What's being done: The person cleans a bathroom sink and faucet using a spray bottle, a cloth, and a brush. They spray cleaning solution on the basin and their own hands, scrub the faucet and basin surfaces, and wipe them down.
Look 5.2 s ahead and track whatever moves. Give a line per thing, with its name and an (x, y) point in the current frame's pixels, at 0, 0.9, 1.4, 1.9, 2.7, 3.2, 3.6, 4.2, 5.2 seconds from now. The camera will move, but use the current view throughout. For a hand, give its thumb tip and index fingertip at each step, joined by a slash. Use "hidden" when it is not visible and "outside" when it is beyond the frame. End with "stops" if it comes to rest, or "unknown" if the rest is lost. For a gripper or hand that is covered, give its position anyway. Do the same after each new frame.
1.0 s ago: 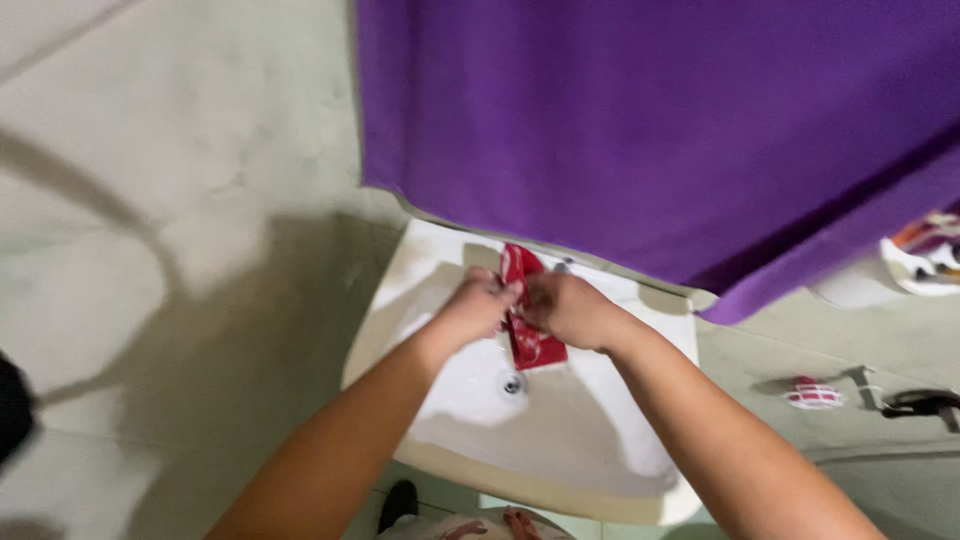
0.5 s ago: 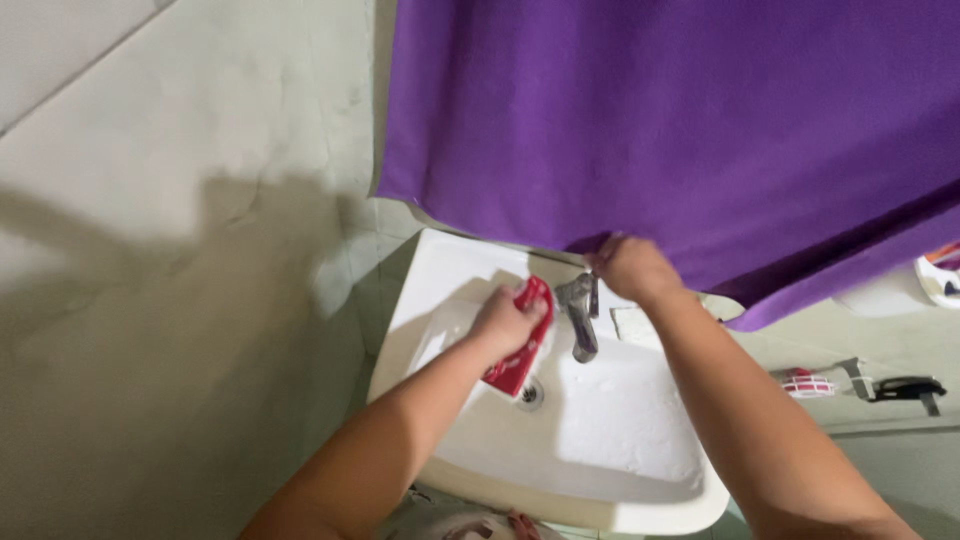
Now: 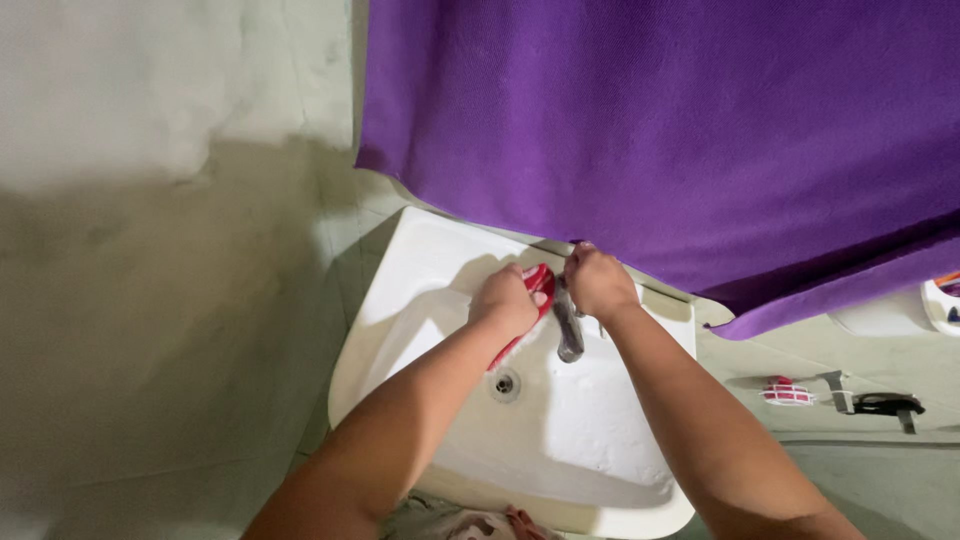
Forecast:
red scrub brush: (522, 312) (533, 307) (532, 320) (532, 316) (525, 335) (523, 350) (524, 349) (620, 331) (610, 352)
left hand: (542, 295)/(521, 281) (546, 269)/(531, 279) (544, 278)/(535, 298) (540, 279)/(531, 298) (546, 296)/(527, 296) (552, 324)/(532, 314) (556, 337)/(538, 320) (649, 319)/(656, 314) (544, 317)/(550, 331)
right hand: (572, 258)/(578, 263) (577, 259)/(582, 264) (576, 258)/(580, 264) (576, 257)/(579, 263) (572, 261)/(577, 267) (579, 345)/(562, 320) (575, 361)/(567, 353) (675, 327)/(673, 324) (587, 335)/(603, 318)

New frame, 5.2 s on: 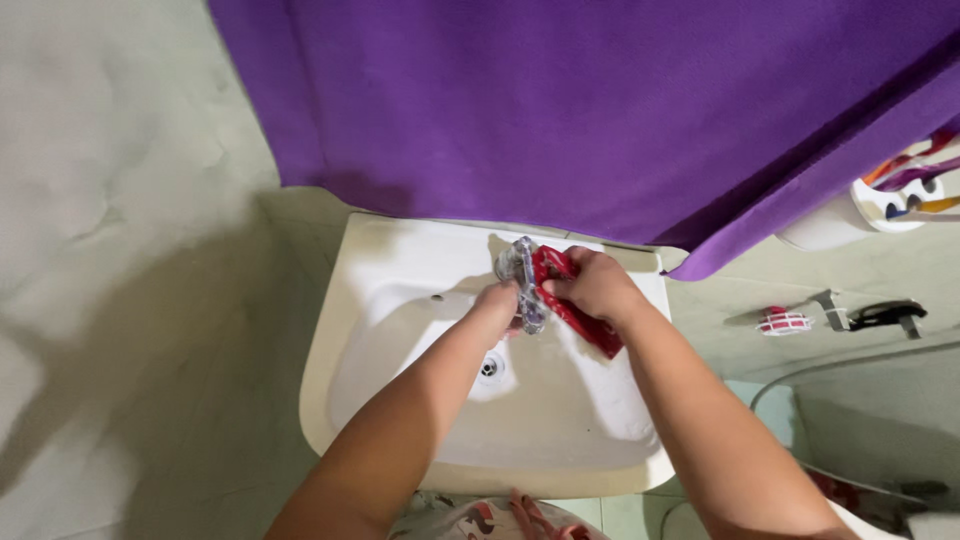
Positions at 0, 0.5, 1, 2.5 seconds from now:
red scrub brush: (574, 301) (573, 312) (580, 352) (551, 328)
left hand: (516, 283)/(527, 295) (511, 280)/(521, 293) (516, 278)/(515, 297) (515, 291)/(506, 310)
right hand: (547, 291)/(563, 270) (548, 297)/(569, 279) (556, 337)/(573, 316) (549, 296)/(543, 302)

